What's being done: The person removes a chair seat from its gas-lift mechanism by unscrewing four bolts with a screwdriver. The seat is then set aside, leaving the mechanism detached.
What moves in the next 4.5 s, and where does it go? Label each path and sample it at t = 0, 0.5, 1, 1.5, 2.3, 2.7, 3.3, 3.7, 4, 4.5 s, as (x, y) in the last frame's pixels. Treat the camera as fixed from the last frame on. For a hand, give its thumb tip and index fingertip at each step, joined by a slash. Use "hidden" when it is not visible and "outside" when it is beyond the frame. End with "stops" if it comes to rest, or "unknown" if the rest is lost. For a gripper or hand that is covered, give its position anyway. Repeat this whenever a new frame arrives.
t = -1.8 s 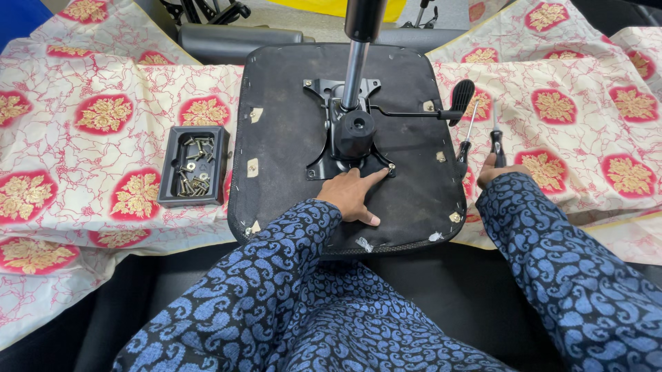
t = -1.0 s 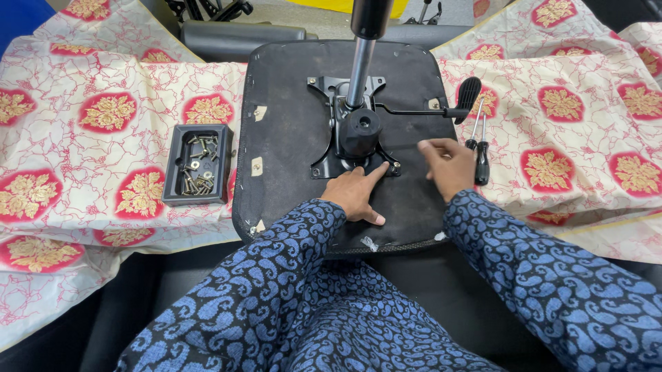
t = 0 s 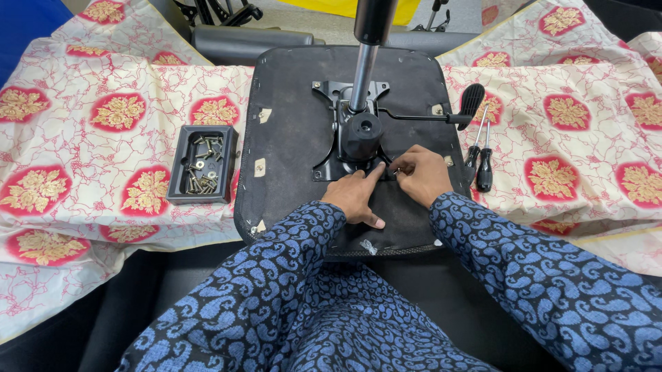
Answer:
small metal bolt: (395, 173) (395, 173) (396, 173) (396, 173) (377, 181) (348, 173) (196, 160) hidden hidden hidden
left hand: (380, 230)/(380, 164) (380, 231)/(380, 164) (379, 230)/(379, 163) (378, 230)/(379, 164) (368, 182)/(364, 180) (344, 176)/(340, 173) (197, 159)/(195, 168) (249, 147)/(234, 139) (324, 181)/(296, 139) (326, 189)/(301, 144)
right hand: (397, 174)/(393, 167) (396, 176)/(390, 167) (396, 176)/(391, 164) (399, 176)/(390, 166) (384, 179)/(382, 165) (381, 171)/(378, 169) (400, 169)/(395, 173) (428, 161)/(425, 162) (478, 158)/(490, 156) (477, 179)/(489, 186)

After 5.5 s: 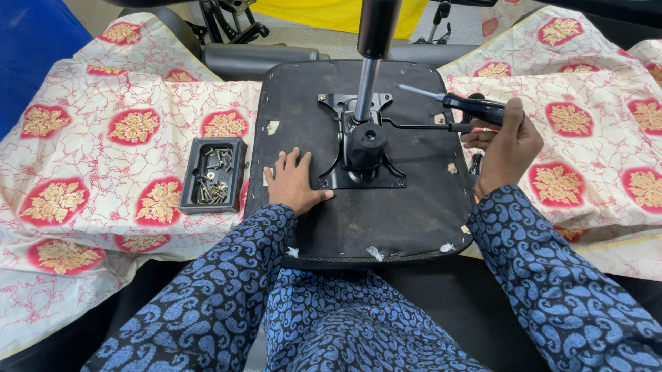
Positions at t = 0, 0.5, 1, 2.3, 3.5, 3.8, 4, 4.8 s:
black-handled screwdriver: (463, 104) (378, 90) (309, 69) (317, 56) (310, 50) stops
left hand: (330, 197)/(306, 154) (331, 197)/(305, 150) (326, 204)/(307, 141) stops
right hand: (520, 98)/(488, 118) (397, 64)/(399, 54) (311, 70)/(304, 42) (323, 50)/(317, 26) (306, 25)/(313, 14) (310, 26)/(310, 12) (312, 21)/(313, 7) (308, 28)/(309, 19)

